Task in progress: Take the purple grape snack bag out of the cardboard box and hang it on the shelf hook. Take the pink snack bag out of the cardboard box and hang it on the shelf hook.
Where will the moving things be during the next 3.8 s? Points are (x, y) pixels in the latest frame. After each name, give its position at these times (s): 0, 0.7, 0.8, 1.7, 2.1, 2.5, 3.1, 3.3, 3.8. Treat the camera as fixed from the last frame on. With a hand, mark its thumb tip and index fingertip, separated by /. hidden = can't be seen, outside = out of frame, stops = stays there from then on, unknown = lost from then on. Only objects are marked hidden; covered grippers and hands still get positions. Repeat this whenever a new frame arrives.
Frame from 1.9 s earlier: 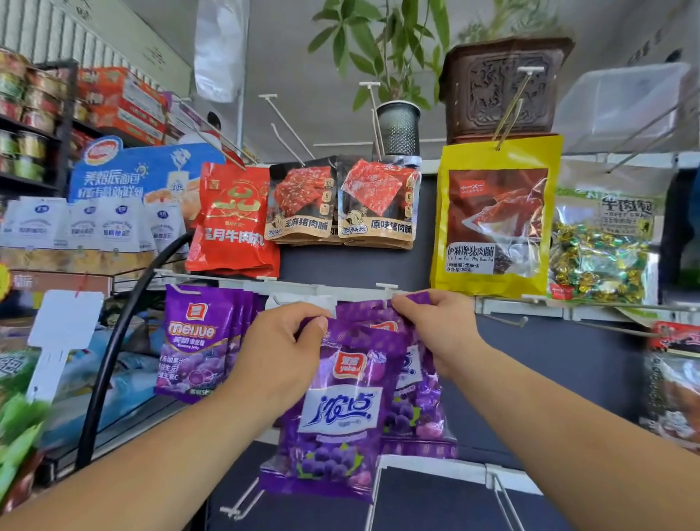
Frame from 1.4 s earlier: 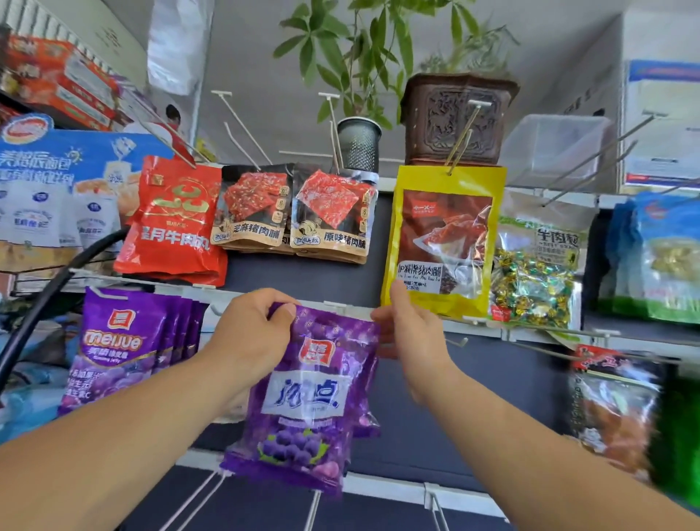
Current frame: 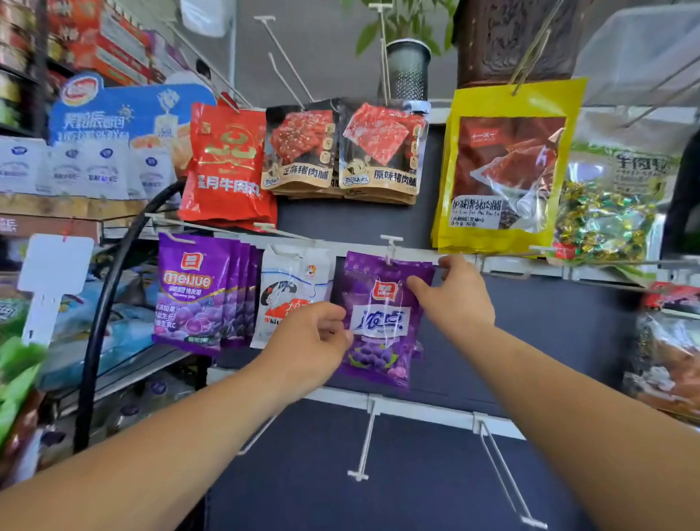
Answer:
pink star candy bag: hidden outside outside outside outside outside (517, 417) (532, 370) (554, 375)
pink star candy bag: hidden outside outside outside outside outside (374, 443) (406, 432) (462, 406)
left hand: (348, 332)/(346, 310) outside outside outside outside outside (376, 397)/(367, 382) (403, 337)/(397, 340) (453, 303)/(454, 310)
right hand: (408, 275)/(433, 267) outside outside outside outside outside (490, 325)/(496, 335) (524, 281)/(531, 300) (526, 286)/(538, 296)

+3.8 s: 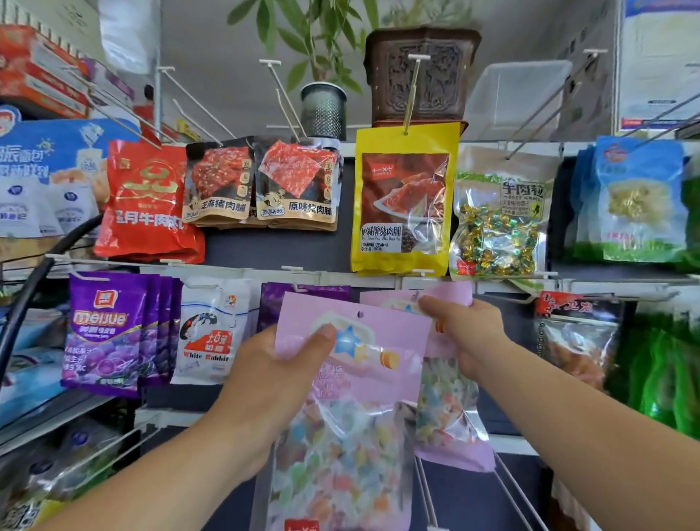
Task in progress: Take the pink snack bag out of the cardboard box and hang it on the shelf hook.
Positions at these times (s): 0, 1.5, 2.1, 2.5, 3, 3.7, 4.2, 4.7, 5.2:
pink star candy bag: (345, 422) (417, 371) (416, 375) (406, 356) stops
left hand: (330, 326)/(336, 332) (391, 297)/(388, 297) (383, 313)/(379, 312) (359, 372)/(354, 350) outside outside outside outside outside
right hand: (418, 303)/(431, 311) (438, 282)/(448, 293) (433, 292)/(445, 306) (433, 298)/(456, 287) outside outside outside outside outside

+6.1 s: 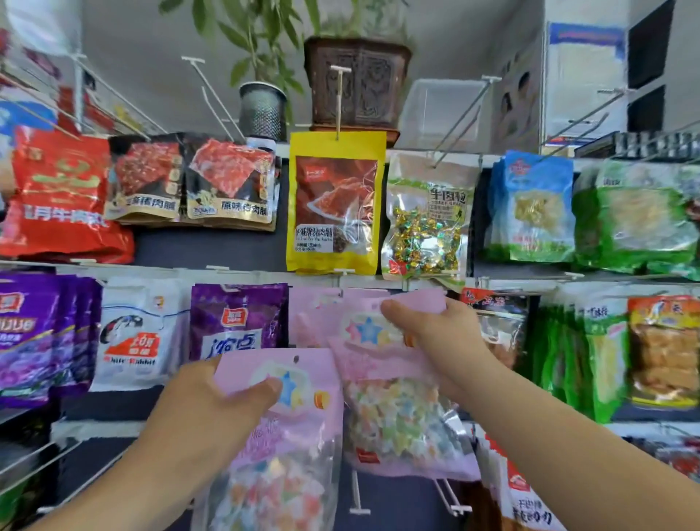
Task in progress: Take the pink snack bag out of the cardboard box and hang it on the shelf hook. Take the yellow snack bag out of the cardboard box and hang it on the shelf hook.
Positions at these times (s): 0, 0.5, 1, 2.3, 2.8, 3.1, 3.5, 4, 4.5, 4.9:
pink star candy bag: (394, 385) (347, 361) (365, 370) hidden hidden hidden hidden hidden hidden hidden
pink star candy bag: (273, 451) (234, 438) (263, 427) (350, 367) (344, 345) stops
left hand: (279, 377)/(279, 380) (243, 355)/(244, 359) (264, 339)/(267, 340) (298, 341)/(291, 316) (232, 474)/(229, 439) outside outside unknown
right hand: (380, 312)/(396, 327) (344, 289)/(357, 298) (344, 296)/(362, 306) (353, 296)/(382, 284) (301, 404)/(312, 367) (227, 504)/(240, 489) outside unknown

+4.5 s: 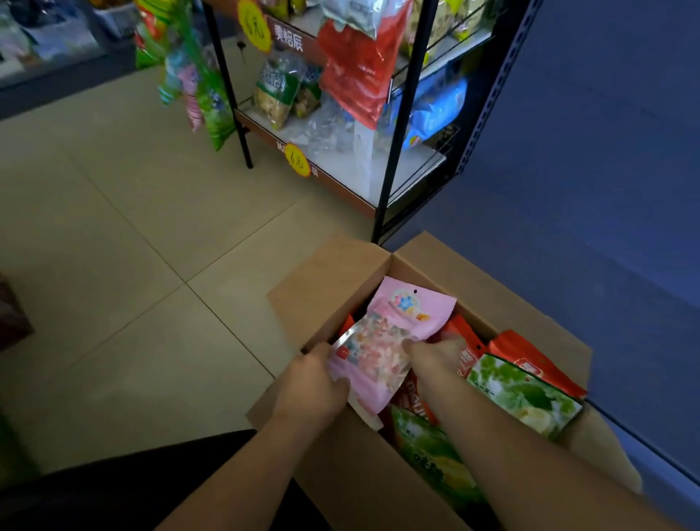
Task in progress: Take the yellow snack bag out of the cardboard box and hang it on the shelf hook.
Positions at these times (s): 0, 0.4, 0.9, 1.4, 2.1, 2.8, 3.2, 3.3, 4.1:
pink star candy bag: (388, 342) (450, 326) outside hidden hidden hidden hidden hidden hidden
pale yellow lollipop bag: (364, 413) (405, 354) outside hidden hidden hidden hidden hidden hidden
left hand: (343, 373)/(334, 352) (408, 337)/(397, 292) outside unknown
right hand: (404, 343)/(428, 341) (485, 317)/(476, 313) outside unknown

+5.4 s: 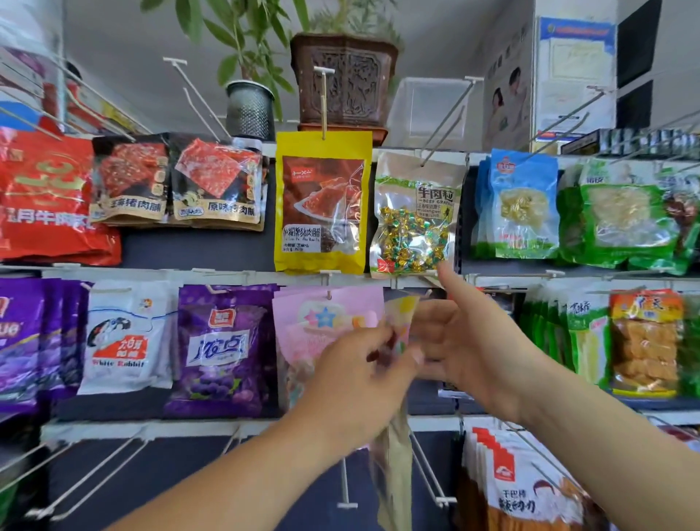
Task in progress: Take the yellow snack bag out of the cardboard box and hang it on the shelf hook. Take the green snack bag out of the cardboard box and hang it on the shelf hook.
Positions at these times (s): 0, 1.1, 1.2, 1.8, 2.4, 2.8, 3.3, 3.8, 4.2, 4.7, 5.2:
pale yellow lollipop bag: (394, 416) (430, 375) (435, 375) (420, 365) (411, 356) stops
left hand: (425, 350)/(425, 345) (336, 330)/(335, 306) (333, 333)/(332, 307) (339, 377)/(347, 329) outside outside outside outside outside outside outside
right hand: (429, 277)/(390, 324) (423, 296)/(432, 304) (431, 293)/(442, 305) (420, 295)/(440, 311) outside outside outside outside outside outside outside

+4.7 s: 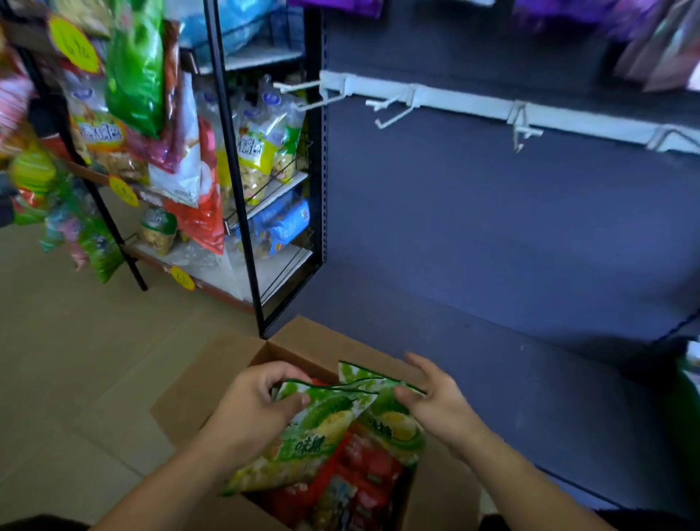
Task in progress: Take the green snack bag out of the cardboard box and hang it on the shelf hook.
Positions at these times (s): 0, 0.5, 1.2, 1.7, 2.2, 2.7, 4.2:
green durian candy bag: (388, 414) outside outside outside outside outside outside
green durian candy bag: (352, 396) hidden hidden hidden hidden hidden outside
green durian candy bag: (306, 436) (556, 310) outside outside outside outside outside
left hand: (309, 391)/(313, 389) (564, 241)/(595, 215) outside outside outside outside outside
right hand: (396, 386)/(394, 367) (672, 247)/(683, 267) outside outside outside outside outside

